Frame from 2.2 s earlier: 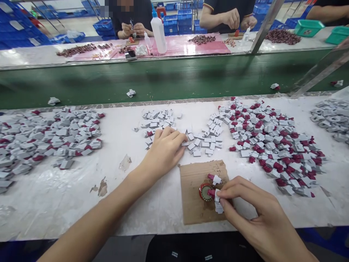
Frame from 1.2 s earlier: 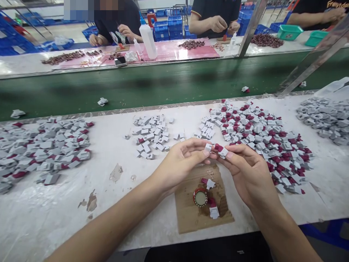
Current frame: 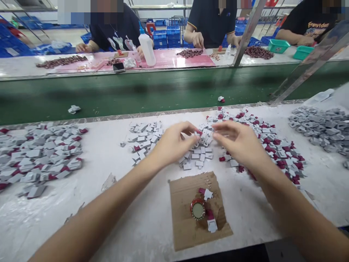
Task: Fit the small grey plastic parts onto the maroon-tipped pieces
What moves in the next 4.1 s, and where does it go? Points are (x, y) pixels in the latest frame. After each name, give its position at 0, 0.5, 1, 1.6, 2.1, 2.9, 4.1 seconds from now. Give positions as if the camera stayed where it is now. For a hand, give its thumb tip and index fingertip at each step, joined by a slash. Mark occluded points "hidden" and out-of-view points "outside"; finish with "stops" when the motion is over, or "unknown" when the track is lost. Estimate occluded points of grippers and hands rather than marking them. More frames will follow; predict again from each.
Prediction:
maroon-tipped grey piece: (198, 133) (168, 102) (43, 124) stops
maroon-tipped grey piece: (221, 99) (209, 95) (205, 124) (208, 184) (208, 215) (208, 209) (211, 175)
small grey plastic part: hidden hidden hidden hidden (174, 147) (189, 171) (204, 170)
left hand: (200, 135)/(199, 134) (170, 106)/(168, 101) (205, 128)/(205, 126) (183, 157)/(190, 154) (174, 151)/(177, 147) (195, 174)/(191, 167) (221, 184)/(213, 178)
right hand: (211, 132)/(209, 128) (201, 94)/(204, 93) (207, 130)/(210, 124) (214, 186)/(212, 184) (222, 215)/(214, 215) (219, 206)/(215, 206) (216, 173)/(214, 171)

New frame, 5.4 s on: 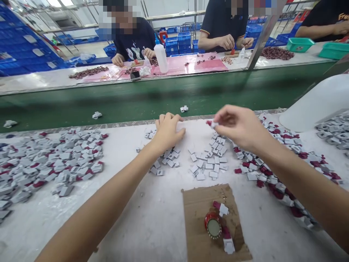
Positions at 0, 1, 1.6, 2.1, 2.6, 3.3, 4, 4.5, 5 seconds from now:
maroon-tipped grey piece: (211, 124) (226, 243) (247, 212) (255, 197) (249, 196) (246, 196) (197, 106) (183, 111) (146, 122)
maroon-tipped grey piece: hidden hidden hidden hidden hidden hidden hidden (265, 158) (233, 201)
small grey plastic part: hidden (191, 193) (219, 183) (226, 175) (230, 181) (231, 185) hidden hidden hidden
left hand: (183, 127)/(183, 121) (189, 195)/(198, 192) (226, 191)/(221, 181) (235, 184)/(227, 172) (240, 192)/(232, 180) (248, 198)/(235, 189) (198, 109)/(195, 109) (210, 118)/(209, 112) (238, 199)/(236, 202)
right hand: (214, 127)/(212, 126) (237, 241)/(227, 244) (248, 198)/(248, 190) (251, 187)/(253, 182) (248, 187)/(249, 185) (244, 194)/(247, 192) (258, 145)/(260, 142) (265, 159)/(262, 158) (236, 205)/(230, 196)

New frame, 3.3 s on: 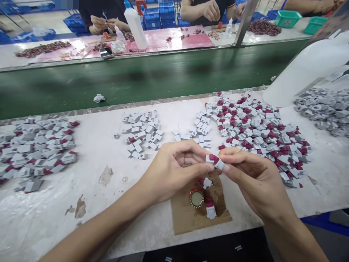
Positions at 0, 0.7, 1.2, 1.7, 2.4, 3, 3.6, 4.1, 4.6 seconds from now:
maroon-tipped grey piece: (217, 162) (180, 85) (132, 86) (14, 90) stops
maroon-tipped grey piece: hidden hidden (256, 103) (209, 171) (201, 217) (211, 203) (212, 174) (186, 103) (111, 86)
maroon-tipped grey piece: (274, 79) (274, 79) (274, 79) (274, 79) (274, 79) (274, 79) (274, 79) (274, 79) (190, 84)
small grey plastic part: hidden hidden hidden hidden (178, 151) (195, 160) (208, 159) hidden hidden
left hand: (224, 168)/(213, 162) (181, 90)/(177, 90) (191, 97)/(191, 91) (215, 171)/(214, 174) (177, 152)/(179, 154) (201, 168)/(196, 158) (216, 166)/(214, 161) (189, 110)/(189, 109) (172, 100)/(171, 94)
right hand: (221, 165)/(224, 163) (240, 122)/(242, 119) (243, 132)/(242, 132) (214, 177)/(209, 169) (218, 211)/(208, 210) (223, 187)/(218, 178) (224, 163)/(220, 157) (204, 107)/(203, 98) (195, 91)/(193, 89)

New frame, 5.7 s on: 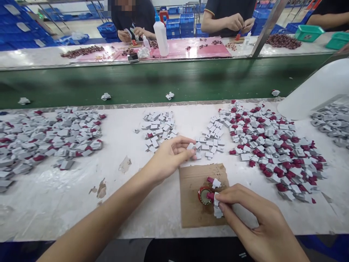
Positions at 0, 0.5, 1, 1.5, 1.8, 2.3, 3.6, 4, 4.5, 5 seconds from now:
maroon-tipped grey piece: (213, 196) (248, 153) (235, 159) (212, 84) (198, 84) (151, 83) stops
maroon-tipped grey piece: (276, 92) (276, 92) (276, 92) (276, 92) (241, 82) (229, 84) (221, 166) (225, 187) (214, 201) (218, 192)
small grey plastic part: (191, 147) (221, 152) (222, 158) hidden hidden hidden hidden hidden hidden hidden
small grey plastic part: hidden hidden hidden hidden hidden hidden hidden hidden (188, 160) (188, 152)
left hand: (198, 149)/(196, 144) (229, 156)/(225, 152) (233, 165)/(228, 160) (203, 102)/(203, 99) (194, 94)/(194, 93) (197, 111)/(197, 100) (224, 163)/(222, 168) (169, 146)/(172, 140) (189, 164)/(191, 159) (198, 156)/(197, 153)
right hand: (222, 205)/(216, 207) (251, 159)/(249, 156) (234, 163)/(234, 161) (246, 97)/(245, 95) (238, 96)/(239, 96) (217, 99)/(219, 98) (228, 172)/(221, 167) (234, 194)/(230, 188) (223, 206)/(215, 204) (224, 191)/(219, 191)

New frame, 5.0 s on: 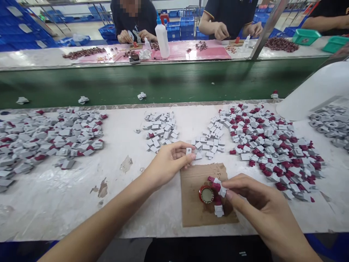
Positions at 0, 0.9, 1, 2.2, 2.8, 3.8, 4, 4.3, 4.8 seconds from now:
maroon-tipped grey piece: (220, 189) (232, 152) (229, 154) (163, 92) stops
maroon-tipped grey piece: (275, 95) (275, 95) (275, 95) (227, 112) (218, 191) (231, 177) (237, 161) (239, 152) (234, 155)
small grey plastic part: (189, 151) (220, 154) (218, 155) hidden hidden hidden hidden hidden hidden
small grey plastic part: hidden hidden hidden hidden hidden (191, 151) (210, 155) (222, 151) (221, 155)
left hand: (199, 155)/(198, 153) (227, 162)/(226, 158) (227, 164)/(225, 160) (223, 117)/(225, 115) (179, 150)/(187, 145) (197, 154)/(194, 153) (220, 161)/(212, 154) (233, 159)/(226, 155) (236, 166)/(229, 159)
right hand: (225, 190)/(220, 189) (233, 157)/(229, 155) (229, 158)/(226, 156) (226, 114)/(226, 118) (226, 192)/(221, 192) (233, 179)/(231, 176) (239, 161)/(237, 160) (240, 155)/(239, 153) (234, 160)/(232, 158)

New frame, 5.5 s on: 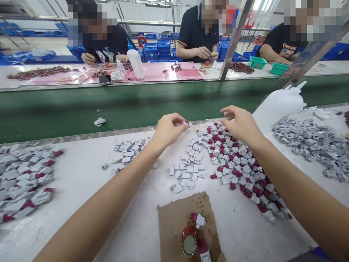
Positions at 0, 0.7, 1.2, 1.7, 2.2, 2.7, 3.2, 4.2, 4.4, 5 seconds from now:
maroon-tipped grey piece: (187, 124) (81, 122) stops
maroon-tipped grey piece: (222, 146) (202, 158) (211, 206) (209, 249) (198, 257) (225, 196) (213, 183) (209, 193) (210, 195) (172, 114)
maroon-tipped grey piece: hidden hidden hidden hidden (252, 116) (252, 116) (252, 116) (252, 116) (252, 116) (224, 99)
small grey plastic part: hidden hidden hidden hidden hidden (195, 173) (201, 179) (203, 186) (204, 187) hidden
left hand: (187, 128)/(186, 127) (200, 158)/(205, 156) (188, 171)/(190, 168) (188, 163)/(190, 161) (186, 161)/(180, 158) (202, 178)/(198, 173) (208, 187)/(205, 179) (213, 197)/(210, 188) (213, 200)/(210, 191) (175, 117)/(172, 117)
right hand: (220, 122)/(218, 116) (206, 154)/(203, 155) (218, 207)/(214, 203) (219, 247)/(212, 246) (213, 260)/(202, 261) (230, 203)/(229, 195) (219, 186)/(218, 180) (216, 193)/(215, 192) (213, 197)/(213, 195) (217, 101)/(221, 98)

